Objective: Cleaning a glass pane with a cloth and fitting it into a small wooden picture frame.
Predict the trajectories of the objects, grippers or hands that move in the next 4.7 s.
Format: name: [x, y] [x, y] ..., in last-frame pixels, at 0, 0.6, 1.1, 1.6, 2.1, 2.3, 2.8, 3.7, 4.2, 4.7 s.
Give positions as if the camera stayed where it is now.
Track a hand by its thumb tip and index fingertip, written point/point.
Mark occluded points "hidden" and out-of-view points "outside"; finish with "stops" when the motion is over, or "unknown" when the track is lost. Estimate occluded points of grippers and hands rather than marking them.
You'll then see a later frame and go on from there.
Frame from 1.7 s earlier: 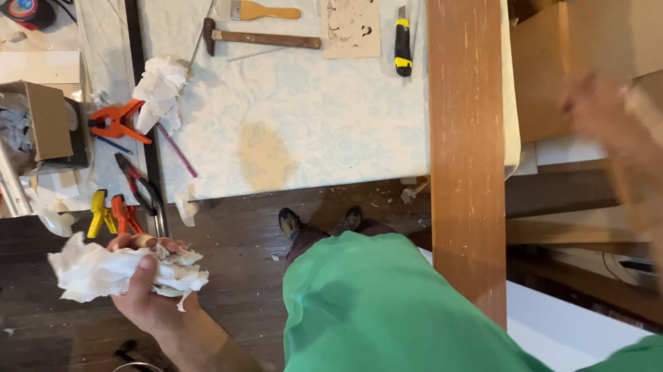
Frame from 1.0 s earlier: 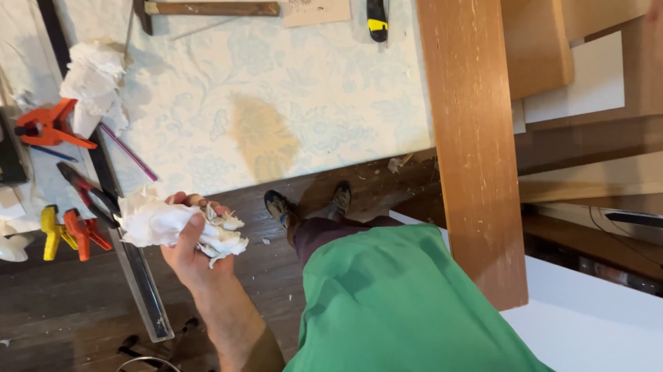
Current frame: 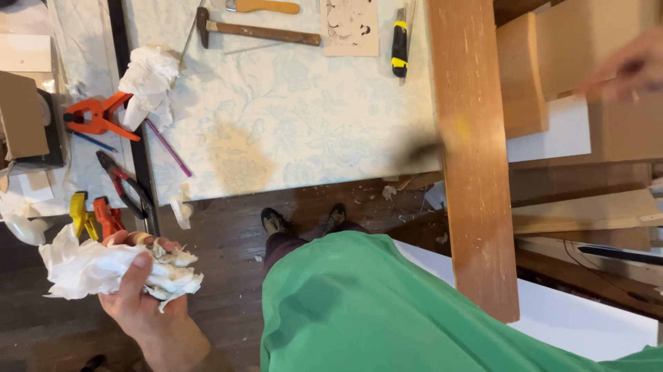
stained crumpled white paper towel: [116, 269] [118, 239] [123, 227] [131, 219] [129, 231] [139, 223] [177, 192] [78, 275] [87, 312] outside
feather duster with wooden handle: [549, 103] [547, 138] [580, 50] [581, 66] [567, 82] [548, 123] [624, 135] [430, 106] [321, 220] [285, 134]
left hand: [144, 254]/[111, 239] [142, 224]/[117, 205] [144, 215]/[133, 200] [153, 212]/[141, 196] [154, 221]/[130, 200] [162, 215]/[148, 199] [201, 186]/[187, 167] [106, 257]/[83, 241] [101, 287]/[80, 277] outside
right hand: [612, 92]/[589, 84] [613, 109]/[582, 115] [634, 45]/[633, 35] [631, 74]/[611, 67] [591, 126]/[580, 100] [537, 156]/[536, 147] [606, 159]/[609, 144] [453, 164]/[443, 154] [360, 208]/[347, 206] [330, 169]/[325, 161]

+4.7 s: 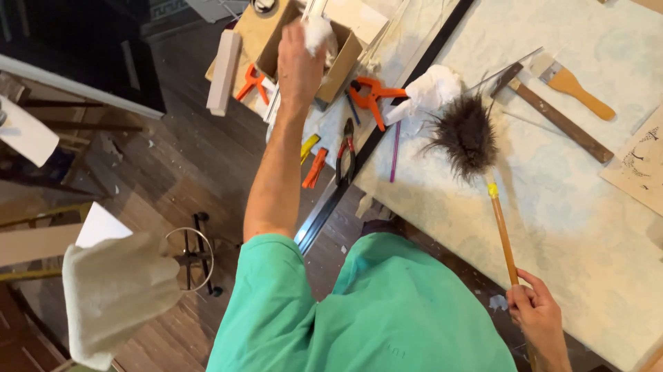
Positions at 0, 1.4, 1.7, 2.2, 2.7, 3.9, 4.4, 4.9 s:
crumpled white paper towel: [427, 95] [329, 47] [323, 69] stops
feather duster with wooden handle: [501, 227] [599, 203] [636, 217] [554, 250] [472, 40] [366, 45] stops
thin spacer strip: [504, 69] [504, 69] [504, 69] [504, 69] [504, 69] [504, 69] [501, 69] [523, 233]
left hand: [321, 54]/[301, 30] [316, 65]/[328, 59] [423, 114]/[423, 104] [484, 116]/[487, 105] [486, 121]/[487, 111] [492, 108]/[495, 101] [466, 87]/[468, 81] [486, 200]/[486, 202]
right hand: [515, 286]/[512, 272] [556, 244]/[566, 233] [578, 262]/[582, 255] [535, 296]/[541, 295] [473, 69]/[471, 62] unknown

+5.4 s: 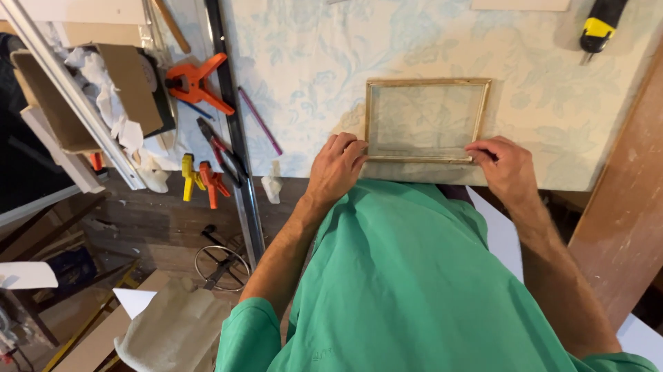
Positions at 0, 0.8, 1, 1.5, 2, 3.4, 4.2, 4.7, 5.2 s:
left hand: [368, 155]/[366, 146] [371, 160]/[370, 162] [371, 161]/[370, 162] [370, 160]/[371, 163] [369, 161]/[370, 164] [366, 162]/[369, 164] [368, 162]/[369, 164] [369, 161]/[364, 160] [372, 162]/[367, 159]
right hand: [468, 149]/[469, 145] [467, 161]/[472, 156] [466, 166]/[470, 161] [465, 165]/[469, 159] [464, 166]/[469, 157] [465, 164]/[468, 161] [465, 163]/[473, 163] [443, 166]/[451, 163] [443, 165]/[453, 162]

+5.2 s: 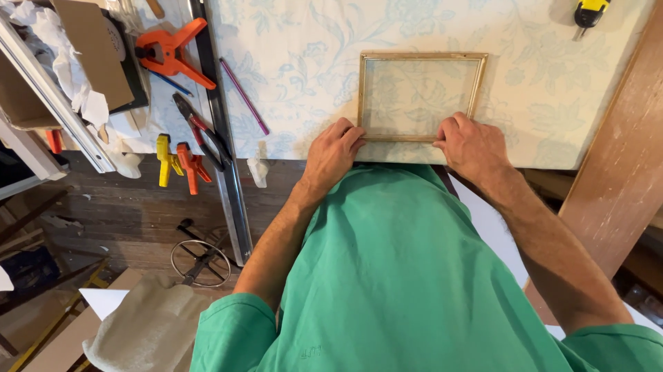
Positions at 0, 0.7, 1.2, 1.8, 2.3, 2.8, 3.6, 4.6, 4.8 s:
thin spacer strip: [401, 137] [404, 142] [418, 91] [418, 70] [416, 60] [426, 55] stops
left hand: [365, 140]/[360, 136] [364, 149]/[365, 150] [365, 104]/[370, 101] [353, 63]/[351, 51] [367, 59]/[369, 45] [373, 53]/[374, 48] [370, 52]/[371, 50] [323, 21]/[318, 1] [311, 20]/[313, 1]
right hand: [437, 143]/[448, 140] [435, 141]/[444, 138] [452, 99]/[461, 83] [467, 68]/[472, 61] [461, 66]/[465, 62] [469, 59]/[475, 51] [482, 53]/[483, 53] outside outside

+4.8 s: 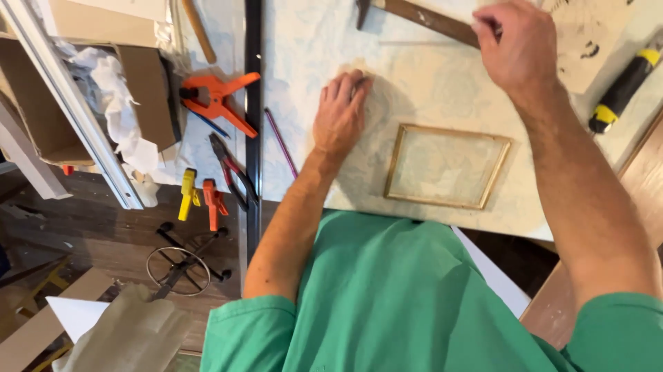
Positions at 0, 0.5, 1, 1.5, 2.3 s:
thin spacer strip: [420, 43] [404, 50] [416, 203] [435, 205] [438, 202]
left hand: [365, 96]/[369, 79] [360, 92]/[364, 75] [400, 205]/[400, 196] [386, 196]/[384, 196] [394, 199]/[391, 196]
right hand: [476, 24]/[478, 18] [407, 50]/[410, 43] [425, 215]/[422, 208] [478, 210]/[478, 207] [468, 206]/[473, 203]

